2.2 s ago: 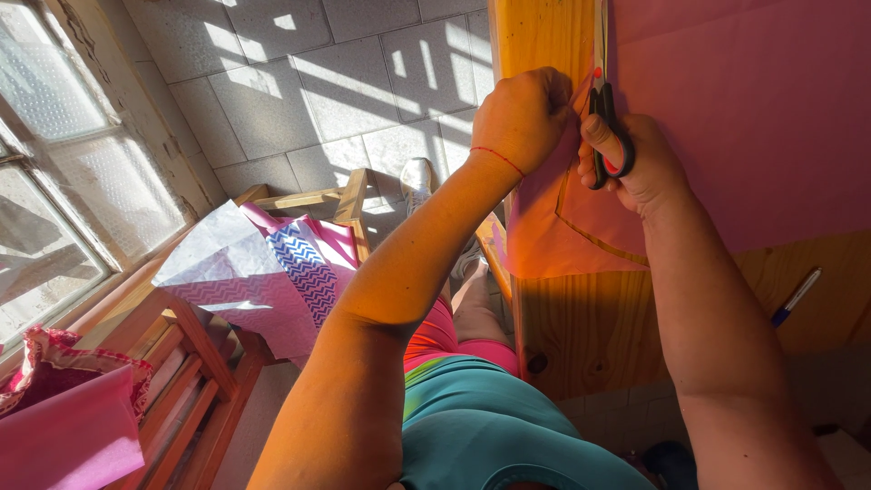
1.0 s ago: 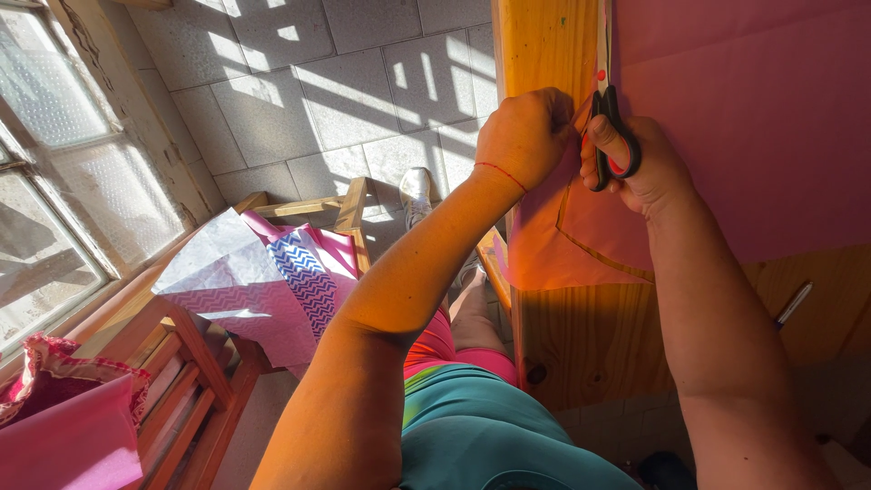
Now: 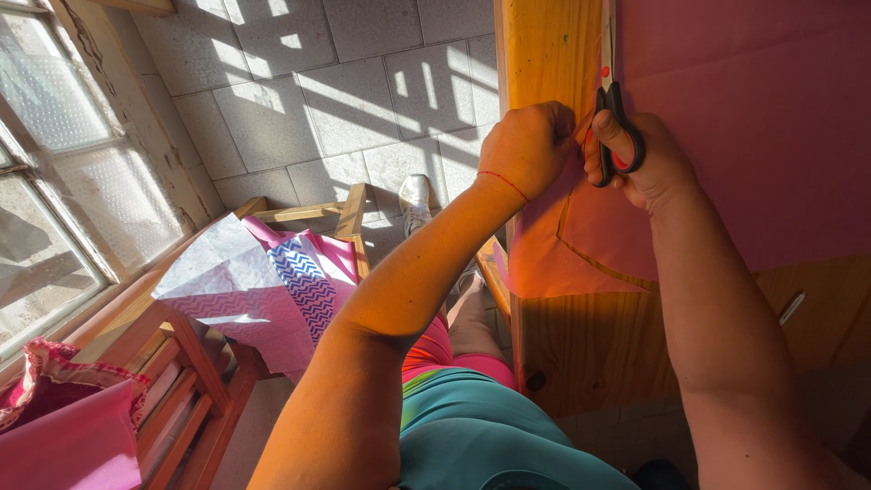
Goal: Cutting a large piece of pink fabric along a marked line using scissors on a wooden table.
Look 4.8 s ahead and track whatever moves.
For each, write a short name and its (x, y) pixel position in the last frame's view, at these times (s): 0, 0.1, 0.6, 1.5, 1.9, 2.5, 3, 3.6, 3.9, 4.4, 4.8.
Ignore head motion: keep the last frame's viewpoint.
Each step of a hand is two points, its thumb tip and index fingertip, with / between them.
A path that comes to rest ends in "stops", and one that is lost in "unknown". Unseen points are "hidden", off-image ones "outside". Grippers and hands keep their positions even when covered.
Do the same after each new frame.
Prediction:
black and red scissors: (607, 90) (609, 85) (610, 78) (613, 67) (614, 54) (616, 45) (617, 35) (618, 21) (617, 20) (618, 8) outside
right hand: (594, 106)/(592, 148) (594, 102)/(591, 143) (595, 94)/(591, 137) (600, 82)/(598, 128) (606, 73)/(600, 119) (606, 63)/(600, 114) (609, 53)/(598, 102) (611, 36)/(601, 85) (608, 34)/(603, 84) (609, 21)/(603, 76) (613, 7)/(605, 57)

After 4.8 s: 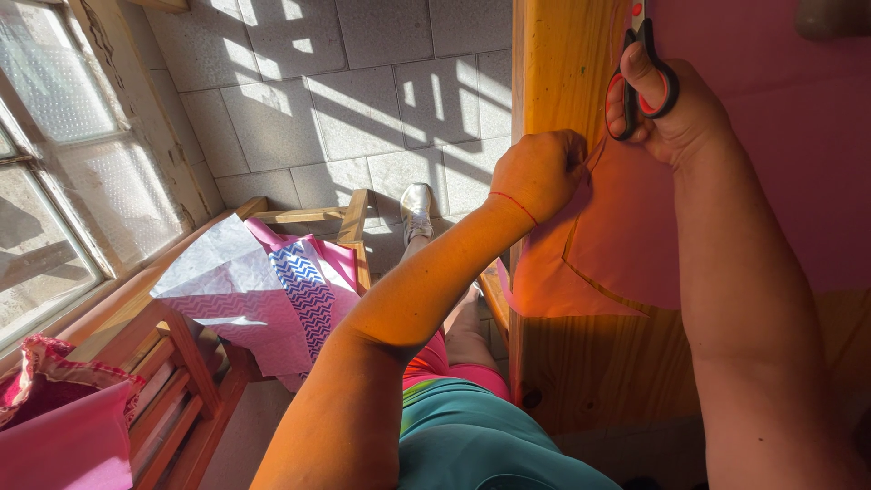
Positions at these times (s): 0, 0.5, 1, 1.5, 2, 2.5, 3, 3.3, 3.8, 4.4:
black and red scissors: (640, 31) (641, 18) (644, 13) (644, 14) (644, 6) (645, 1) outside outside outside outside
right hand: (632, 42)/(620, 87) (636, 28)/(618, 84) (643, 21)/(617, 77) (626, 25)/(620, 73) (633, 15)/(618, 74) (628, 12)/(620, 64) (629, 4)/(623, 49) outside/(627, 48) outside/(629, 43) outside/(632, 39)

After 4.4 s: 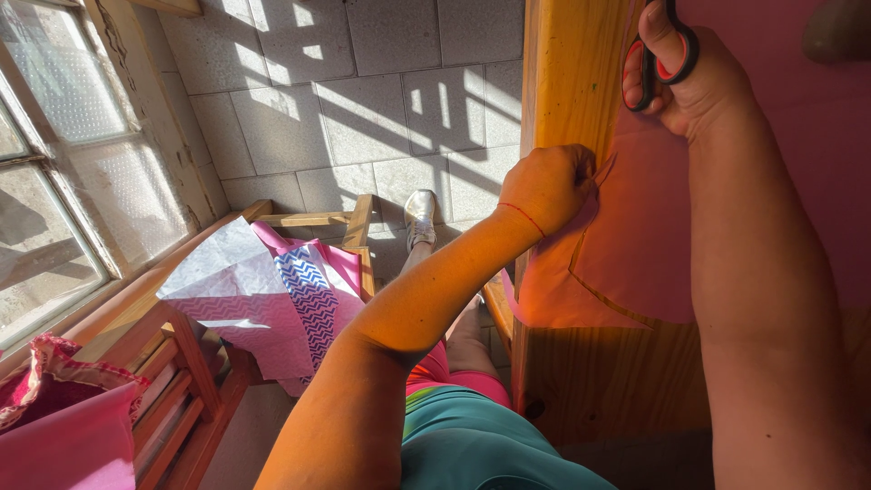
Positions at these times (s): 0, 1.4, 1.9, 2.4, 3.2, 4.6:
black and red scissors: (670, 14) (694, 334) (693, 443) (694, 422) (651, 371) (641, 328)
small pink fabric offcut: (553, 275) (566, 324) (622, 451) hidden hidden hidden
left hand: (586, 179)/(582, 187) (571, 289)/(578, 276) (648, 418)/(651, 416) (645, 335)/(703, 325) (655, 337)/(707, 289) (606, 296)/(677, 301)
right hand: outside/(641, 59) (658, 349)/(643, 353) (658, 450)/(648, 454) (657, 430)/(669, 458) (625, 385)/(629, 411) (619, 318)/(603, 355)

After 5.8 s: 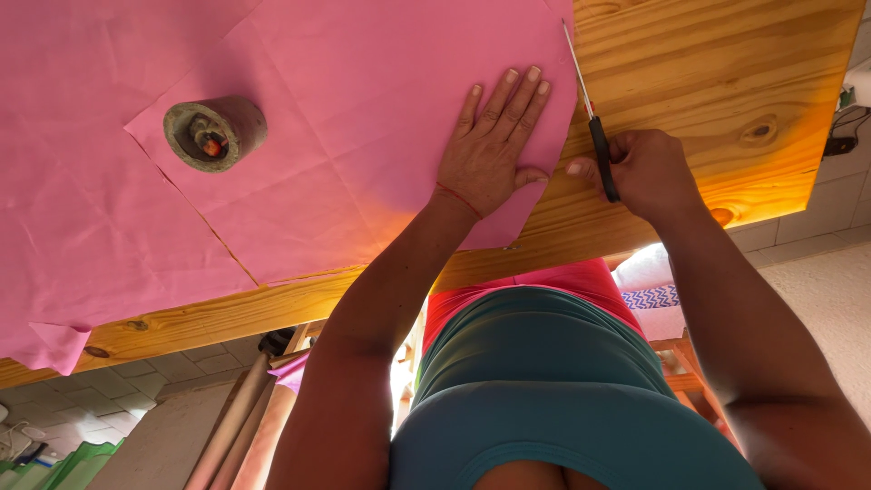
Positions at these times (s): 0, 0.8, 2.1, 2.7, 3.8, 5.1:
black and red scissors: (592, 116) (602, 103) (603, 88) (603, 82) (604, 66) (593, 43)
right hand: (566, 169)/(605, 185) (575, 160)/(639, 162) (584, 148)/(645, 145) (581, 145)/(647, 141) (587, 130)/(657, 117) (578, 113)/(650, 94)

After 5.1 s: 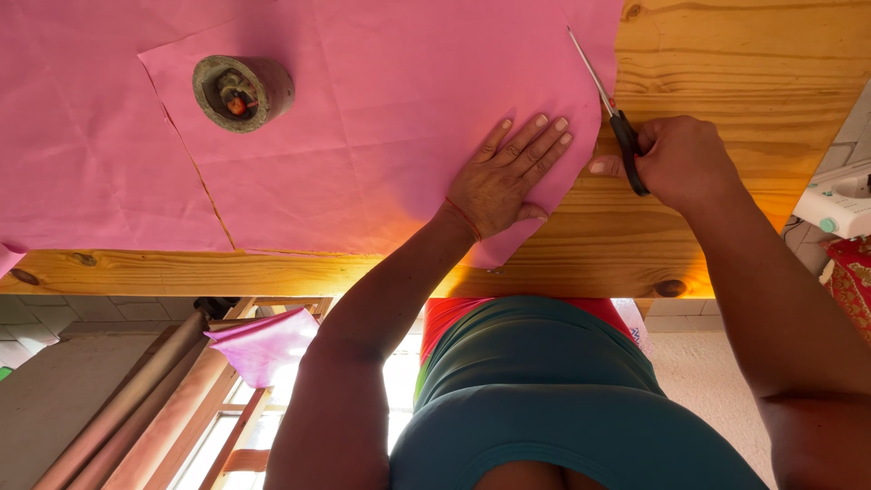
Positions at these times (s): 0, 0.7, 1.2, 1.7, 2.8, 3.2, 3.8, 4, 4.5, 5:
black and red scissors: (614, 113) (610, 95) (610, 83) (605, 70) (599, 46) (591, 39) (587, 25) (588, 23) (580, 11) outside
right hand: (586, 170)/(649, 171) (588, 154)/(659, 149) (593, 146)/(657, 138) (586, 132)/(651, 128) (584, 109)/(640, 105) (579, 101)/(612, 93) (579, 90)/(634, 82) (578, 88)/(629, 78) (572, 78)/(623, 69) (565, 70)/(620, 57)

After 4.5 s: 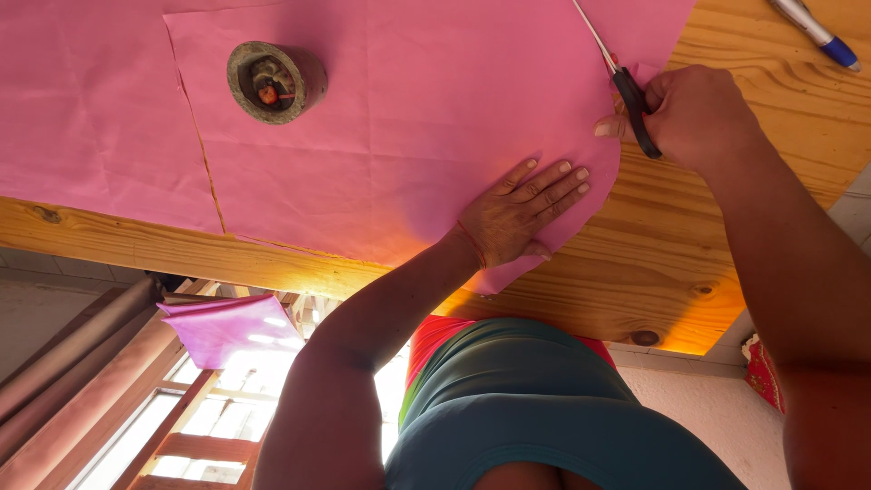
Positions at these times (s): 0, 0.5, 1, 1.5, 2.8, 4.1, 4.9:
black and red scissors: (618, 72) (614, 60) (611, 49) (609, 44) (600, 30) (610, 18) outside
left hand: (551, 249)/(586, 187) (551, 249)/(586, 187) (553, 248)/(587, 188) (552, 250)/(587, 187) (552, 250)/(587, 187) (551, 266)/(586, 188) (563, 155)/(558, 41)
right hand: (598, 131)/(646, 134) (594, 123)/(646, 123) (591, 116)/(643, 114) (593, 113)/(640, 109) (578, 98)/(649, 90) (596, 89)/(666, 81) outside

